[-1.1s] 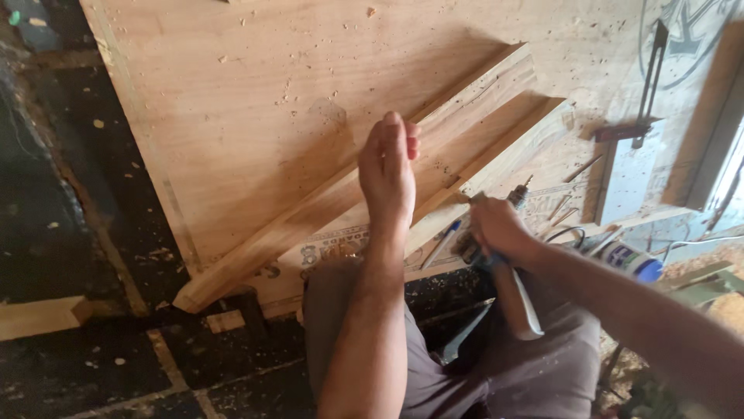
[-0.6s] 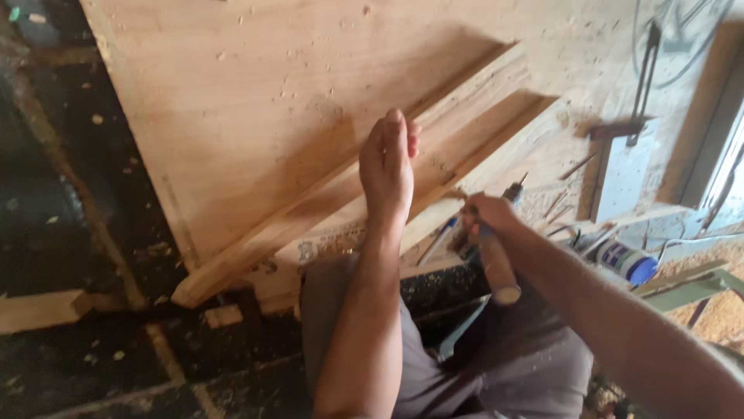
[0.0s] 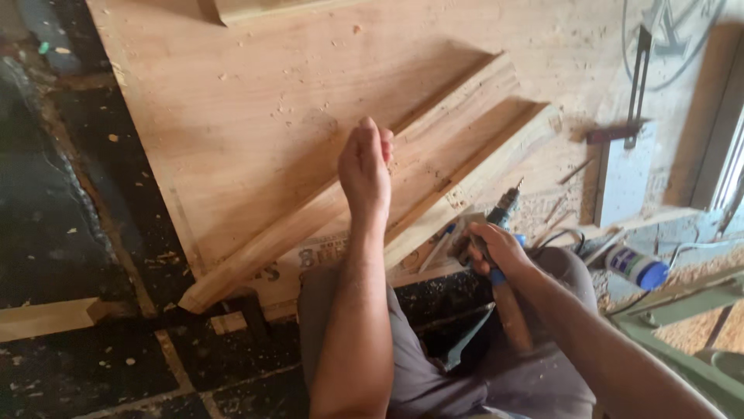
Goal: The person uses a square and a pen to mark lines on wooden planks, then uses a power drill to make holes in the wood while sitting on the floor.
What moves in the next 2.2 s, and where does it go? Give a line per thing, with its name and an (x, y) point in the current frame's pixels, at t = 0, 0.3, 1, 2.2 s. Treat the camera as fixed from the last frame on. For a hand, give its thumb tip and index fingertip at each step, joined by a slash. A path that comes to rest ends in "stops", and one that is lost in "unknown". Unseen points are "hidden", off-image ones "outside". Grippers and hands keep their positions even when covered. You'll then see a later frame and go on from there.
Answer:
chisel with wooden handle: (498, 283) (495, 303) (490, 332) (443, 241)
long wooden plank: (344, 194) (344, 194) (402, 149) (389, 195)
left hand: (368, 125)/(389, 143) (363, 112)/(367, 128) (399, 158)/(378, 127) (330, 92)/(332, 86)
right hand: (478, 226)/(472, 238) (475, 252)/(468, 265) (474, 277)/(460, 284) (414, 187)/(421, 201)

